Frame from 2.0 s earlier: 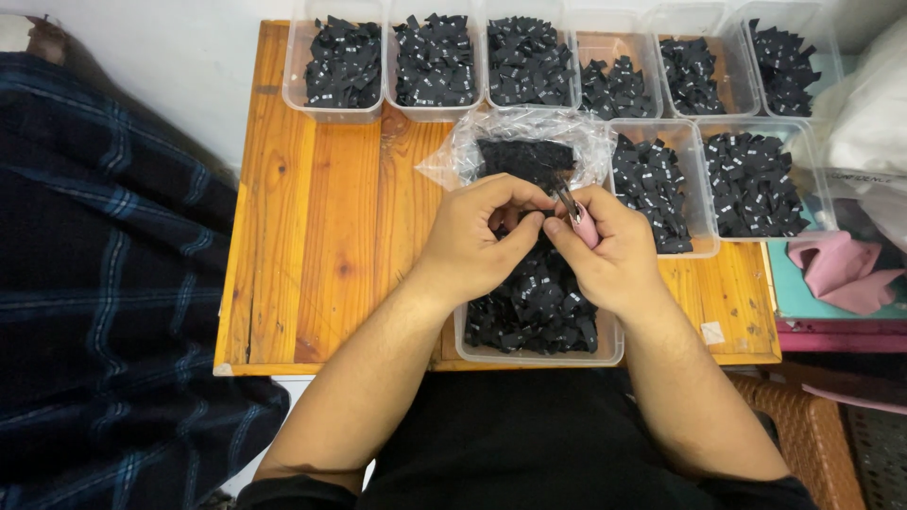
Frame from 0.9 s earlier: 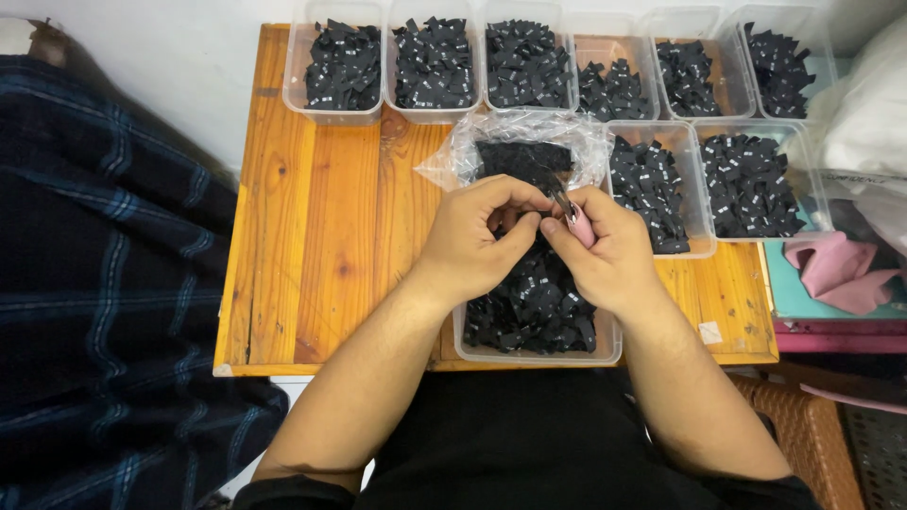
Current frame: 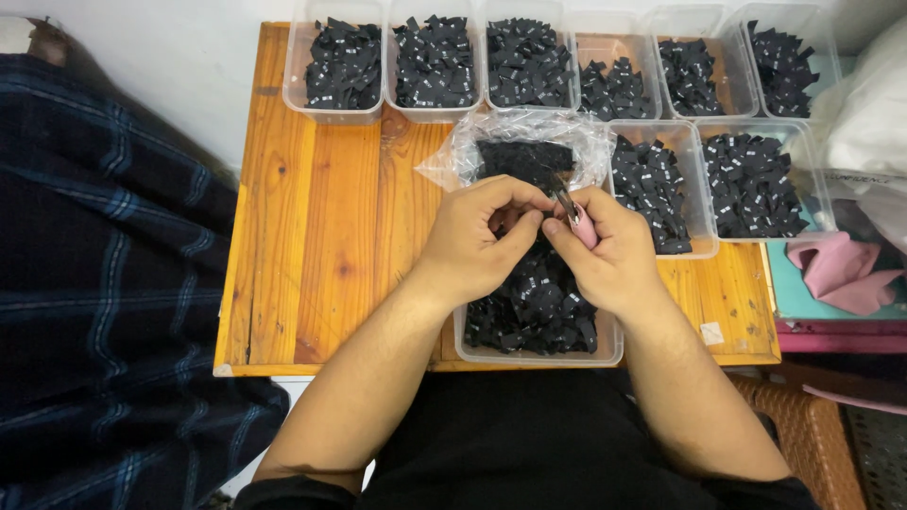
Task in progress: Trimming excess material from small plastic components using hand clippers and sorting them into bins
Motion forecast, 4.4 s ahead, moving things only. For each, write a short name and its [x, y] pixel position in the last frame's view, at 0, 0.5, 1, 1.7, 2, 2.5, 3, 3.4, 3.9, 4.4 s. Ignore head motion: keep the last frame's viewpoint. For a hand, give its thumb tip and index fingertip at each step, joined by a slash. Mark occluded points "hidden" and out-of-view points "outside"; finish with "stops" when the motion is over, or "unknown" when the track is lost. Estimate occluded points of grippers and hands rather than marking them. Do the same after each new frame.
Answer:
pink-handled thread clippers: [575, 214] [575, 214] [575, 214] [575, 214] [577, 214] [582, 213] [583, 213] [589, 212] [602, 207] [589, 213]
right hand: [549, 223]/[556, 221] [549, 223]/[555, 219] [552, 224]/[556, 220] [552, 223]/[557, 221] [556, 222]/[558, 221] [556, 219]/[560, 218] [553, 217]/[557, 215] [560, 213]/[562, 212] [572, 206]/[567, 194] [557, 213]/[557, 208]

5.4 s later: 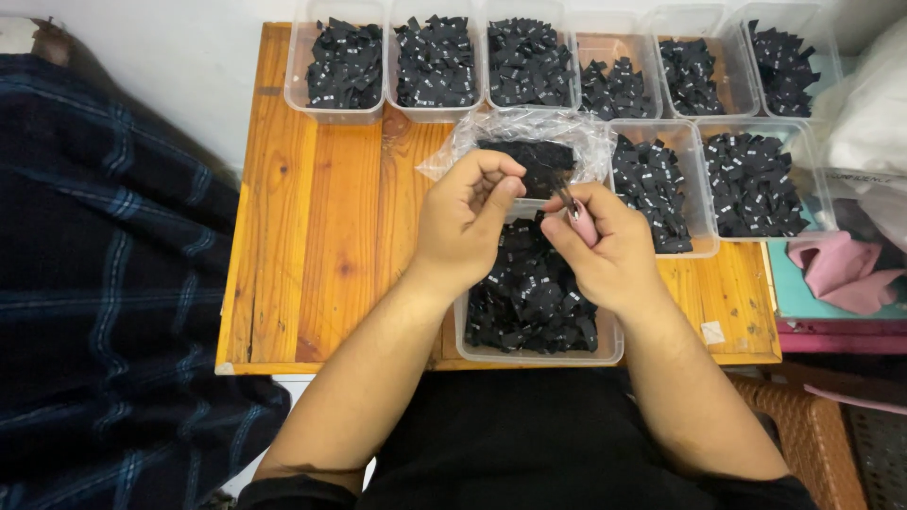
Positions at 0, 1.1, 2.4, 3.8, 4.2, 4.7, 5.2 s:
pink-handled thread clippers: [574, 211] [551, 205] [548, 204] [574, 194] [580, 203] [664, 192] [697, 196]
small black tag piece: [517, 177] [514, 173] [513, 173] [529, 184] [537, 203] hidden hidden
left hand: [511, 173]/[521, 171] [508, 171]/[515, 170] [511, 173]/[516, 177] [523, 190]/[527, 164] [529, 200]/[523, 176] [555, 203]/[552, 200] [503, 216]/[514, 224]
right hand: [547, 217]/[549, 206] [555, 208]/[540, 218] [551, 204]/[539, 213] [579, 196]/[551, 195] [555, 201]/[555, 187] [621, 191]/[630, 188] [669, 183]/[681, 192]

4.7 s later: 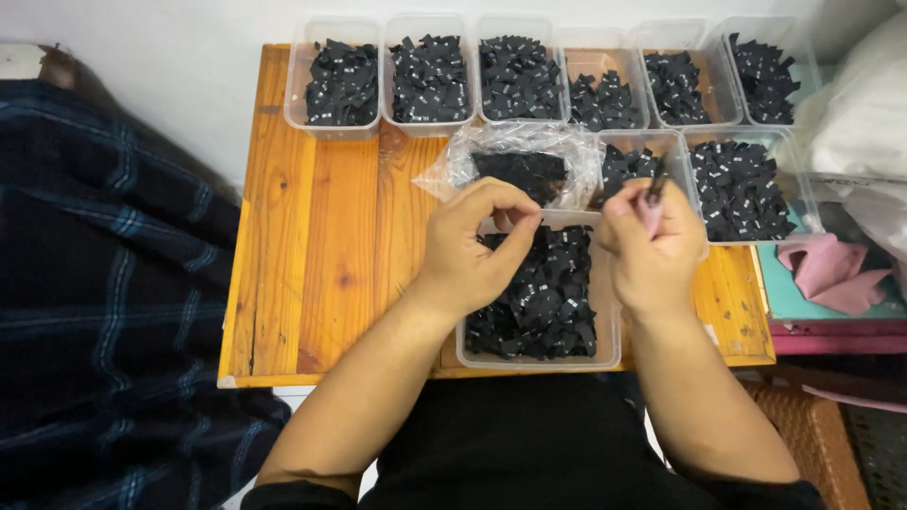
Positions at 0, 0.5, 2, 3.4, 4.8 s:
pink-handled thread clippers: [652, 200] [685, 203] [548, 218] [572, 229] [568, 229]
left hand: [546, 213]/[543, 210] [497, 226]/[508, 234] [523, 241]/[523, 237] [529, 242]/[532, 205] [532, 230]/[539, 218]
right hand: [611, 199]/[619, 196] [658, 191]/[670, 200] [534, 216]/[532, 208] [543, 221]/[546, 222] [542, 221]/[547, 228]

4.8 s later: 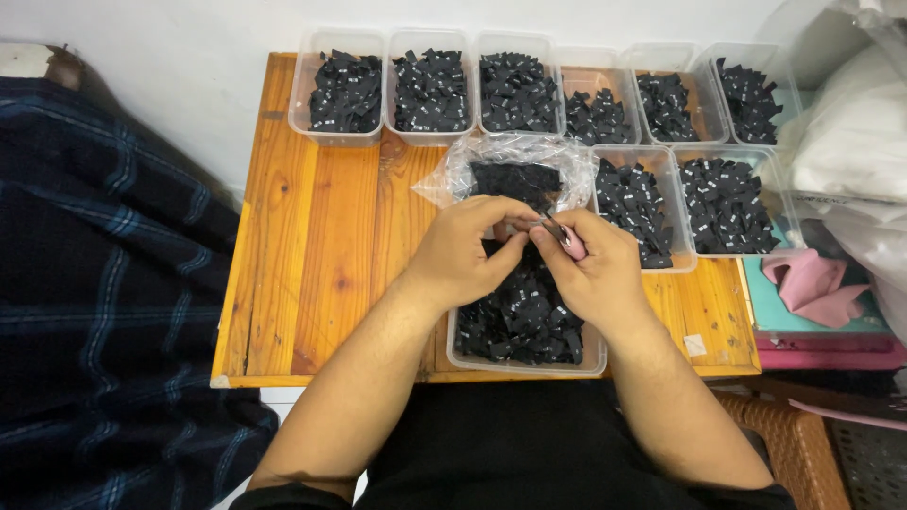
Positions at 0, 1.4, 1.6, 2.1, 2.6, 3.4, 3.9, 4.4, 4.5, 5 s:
left hand: [530, 236]/[537, 224] [532, 234]/[529, 237] stops

